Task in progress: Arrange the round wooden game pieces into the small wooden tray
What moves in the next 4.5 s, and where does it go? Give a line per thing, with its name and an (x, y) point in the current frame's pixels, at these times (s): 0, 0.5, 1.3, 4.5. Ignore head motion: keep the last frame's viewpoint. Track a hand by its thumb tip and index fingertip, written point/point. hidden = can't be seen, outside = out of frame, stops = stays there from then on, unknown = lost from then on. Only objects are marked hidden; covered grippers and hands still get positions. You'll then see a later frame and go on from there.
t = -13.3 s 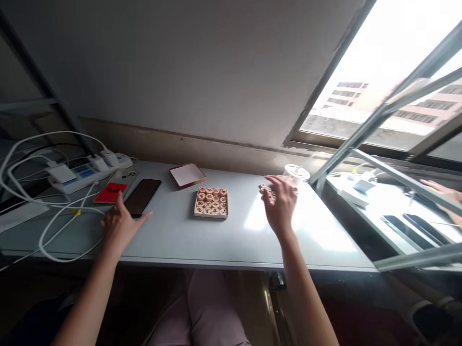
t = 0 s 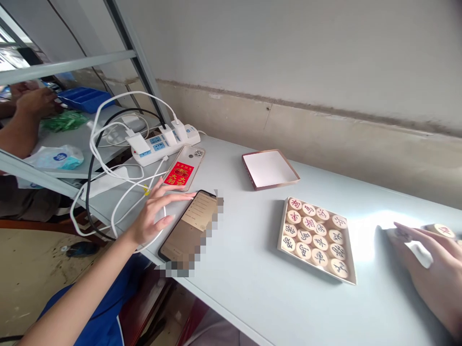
round wooden game piece: (399, 234) (358, 245) hidden hidden
round wooden game piece: hidden outside hidden (394, 235)
left hand: (178, 216)/(192, 200) (163, 197)/(178, 192) (251, 251)/(256, 245) (174, 215)/(195, 192)
right hand: (398, 240)/(396, 226) (359, 250)/(355, 238) (449, 280)/(448, 255) (391, 244)/(387, 228)

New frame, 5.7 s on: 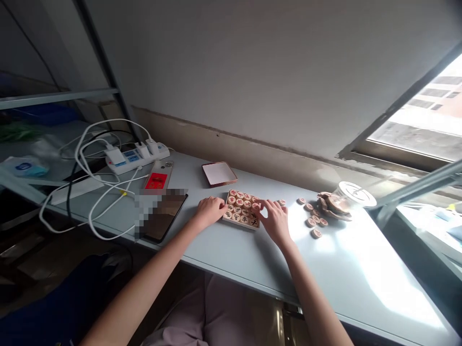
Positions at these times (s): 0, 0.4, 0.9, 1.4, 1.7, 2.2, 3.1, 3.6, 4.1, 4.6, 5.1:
round wooden game piece: (308, 207) (293, 204) (278, 201) (241, 196) hidden hidden hidden hidden hidden hidden hidden
round wooden game piece: hidden hidden hidden (315, 218) (315, 218) (315, 218) (315, 218) (305, 218) (294, 218) (253, 201) hidden
left hand: (225, 205)/(222, 212) (225, 205)/(223, 211) (231, 196)/(231, 201) (234, 194)/(230, 202) (239, 197)/(230, 204) (236, 196)/(229, 204) (237, 197)/(230, 204) (244, 204)/(230, 203) (241, 199)/(230, 205) (233, 196)/(230, 204) (240, 201)/(230, 205)
right hand: (257, 206)/(256, 203) (285, 209)/(284, 204) (276, 199)/(277, 197) (238, 199)/(237, 193) (278, 197)/(278, 190) (292, 199)/(292, 198) (266, 204)/(266, 201) (305, 222)/(303, 215) (292, 214)/(291, 211) (253, 203)/(248, 199) (275, 205)/(273, 197)

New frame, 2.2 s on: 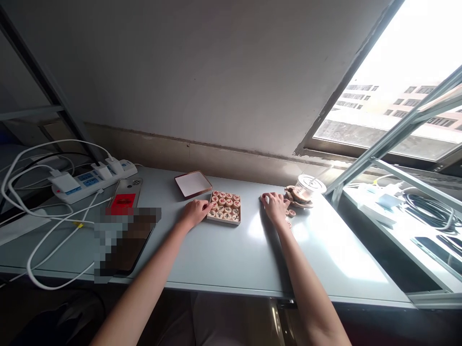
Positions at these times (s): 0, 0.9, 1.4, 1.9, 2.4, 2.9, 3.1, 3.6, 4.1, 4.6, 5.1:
round wooden game piece: (284, 211) (284, 211) (275, 213) (266, 215) (227, 207) hidden hidden hidden hidden hidden hidden
round wooden game piece: (274, 218) (274, 218) (274, 218) (274, 218) (274, 218) (274, 218) (280, 223) (237, 213) (235, 215) hidden hidden
left hand: (212, 204)/(206, 213) (213, 205)/(208, 213) (221, 210)/(208, 212) (217, 206)/(207, 214) (208, 204)/(208, 213) (216, 209)/(207, 214) (218, 211)/(206, 215) (215, 211)/(205, 217) stops
right hand: (264, 198)/(264, 197) (240, 207)/(240, 204) (277, 217)/(275, 211) (264, 212)/(264, 210) (228, 208)/(224, 205) (248, 206)/(246, 199) (279, 219)/(280, 215) (238, 212)/(237, 210) (236, 208)/(238, 212) (248, 198)/(247, 198) (243, 202)/(240, 193)

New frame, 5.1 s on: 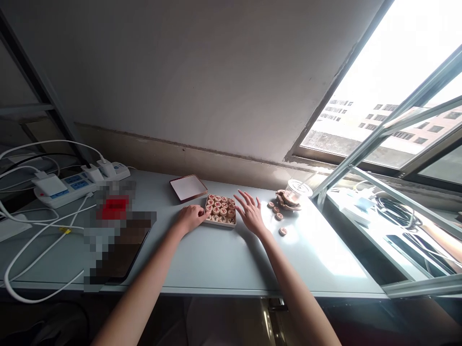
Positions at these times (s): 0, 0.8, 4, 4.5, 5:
round wooden game piece: (275, 210) hidden hidden hidden (232, 206)
left hand: (210, 212)/(200, 221) (194, 221)/(193, 222) (119, 237)/(135, 216) (114, 237)/(134, 220) (113, 234)/(131, 217)
right hand: (238, 205)/(235, 196) (246, 217)/(240, 212) unknown

